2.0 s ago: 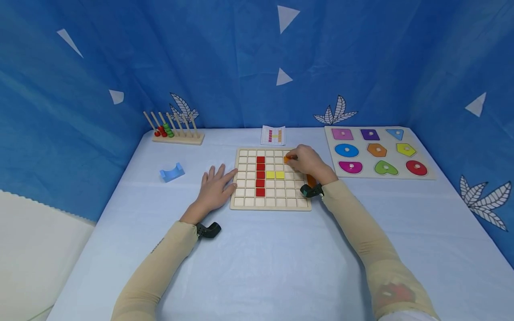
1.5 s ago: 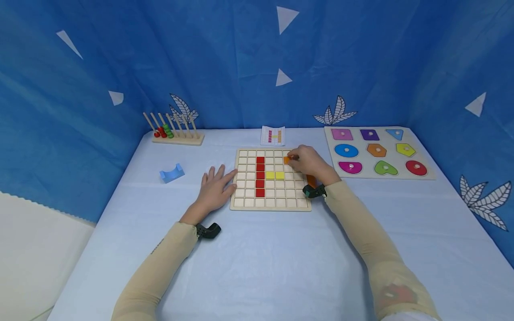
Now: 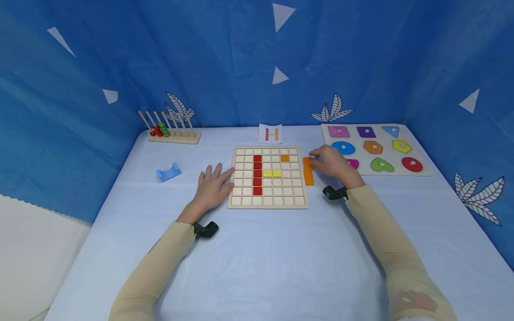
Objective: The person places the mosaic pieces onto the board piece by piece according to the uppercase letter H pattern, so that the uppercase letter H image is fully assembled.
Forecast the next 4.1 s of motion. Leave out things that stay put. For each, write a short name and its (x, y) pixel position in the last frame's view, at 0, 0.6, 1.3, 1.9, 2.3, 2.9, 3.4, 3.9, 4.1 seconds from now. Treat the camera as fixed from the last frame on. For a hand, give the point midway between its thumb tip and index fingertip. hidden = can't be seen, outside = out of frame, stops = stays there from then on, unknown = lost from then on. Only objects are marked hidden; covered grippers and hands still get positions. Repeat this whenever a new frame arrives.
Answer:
orange square mosaic tile: (307, 160) (307, 161) (306, 161) (306, 160) (306, 159) (307, 159) (307, 159) (297, 160) (292, 160)
right hand: (310, 159) (306, 158) (307, 158) (306, 158) (305, 158) (306, 159) (305, 159) (294, 162) (290, 163)

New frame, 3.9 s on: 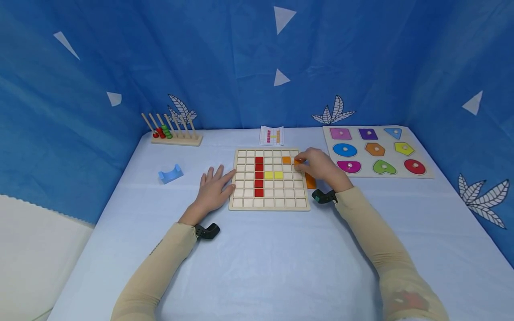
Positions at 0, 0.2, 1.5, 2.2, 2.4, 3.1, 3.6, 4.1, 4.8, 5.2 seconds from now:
orange square mosaic tile: (298, 161) (294, 162) (287, 166) stops
right hand: (296, 164) (291, 165) (284, 167) (285, 167) (287, 167) (288, 167) (295, 166) (307, 169) (313, 170) (312, 170)

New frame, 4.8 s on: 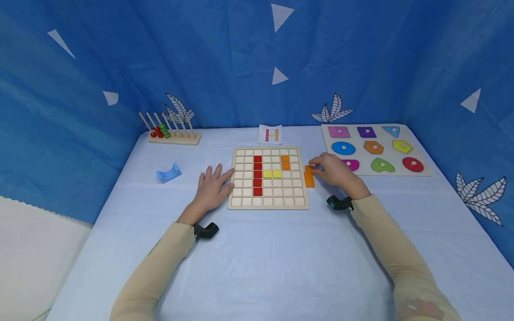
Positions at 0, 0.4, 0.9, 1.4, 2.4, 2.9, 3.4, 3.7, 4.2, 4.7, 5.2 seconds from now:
orange square mosaic tile: (308, 169) (308, 168) (307, 166) (306, 165) (307, 165) (301, 166) (292, 166) (289, 167) (286, 170) stops
right hand: (312, 169) (311, 169) (307, 166) (306, 165) (306, 166) (300, 167) (290, 169) (286, 170) (284, 172) stops

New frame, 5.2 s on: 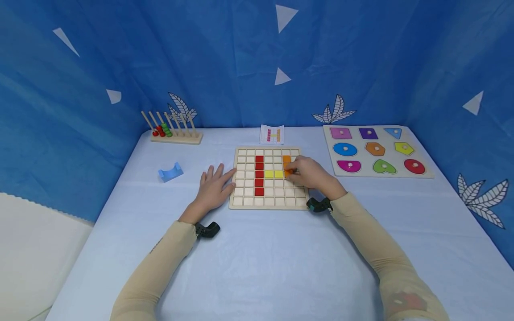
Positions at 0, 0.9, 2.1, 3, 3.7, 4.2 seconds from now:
right hand: (286, 174) (287, 175) (304, 174) (311, 176) stops

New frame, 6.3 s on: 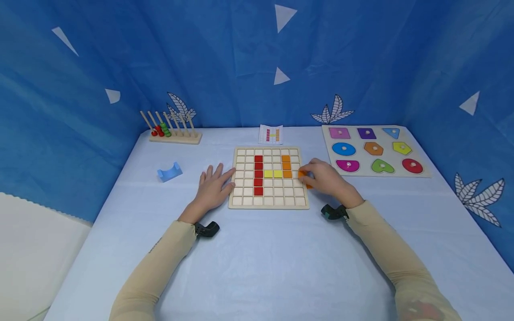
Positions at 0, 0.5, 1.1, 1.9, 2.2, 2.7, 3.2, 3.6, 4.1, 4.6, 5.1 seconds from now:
orange square mosaic tile: (303, 175) (290, 176) (288, 179) stops
right hand: (300, 176) (288, 179) (286, 181) (285, 184) (285, 184) (286, 184) (286, 184) (287, 184) (301, 183) (310, 185) (308, 186)

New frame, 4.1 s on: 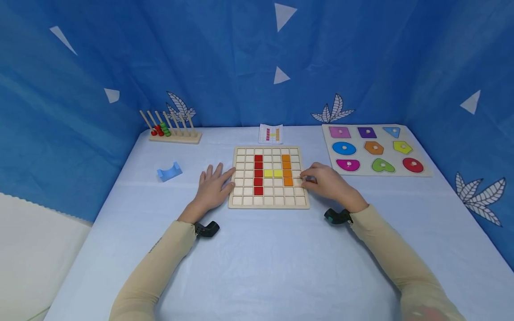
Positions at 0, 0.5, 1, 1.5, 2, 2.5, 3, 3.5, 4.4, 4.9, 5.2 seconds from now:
orange square mosaic tile: hidden (310, 183) (310, 183) (310, 183) (310, 183) (310, 183) (311, 180) (298, 184) (289, 188) stops
right hand: (301, 182) (311, 185) (308, 186) (309, 186) (309, 186) (309, 186) (310, 184) (295, 188) (285, 191) stops

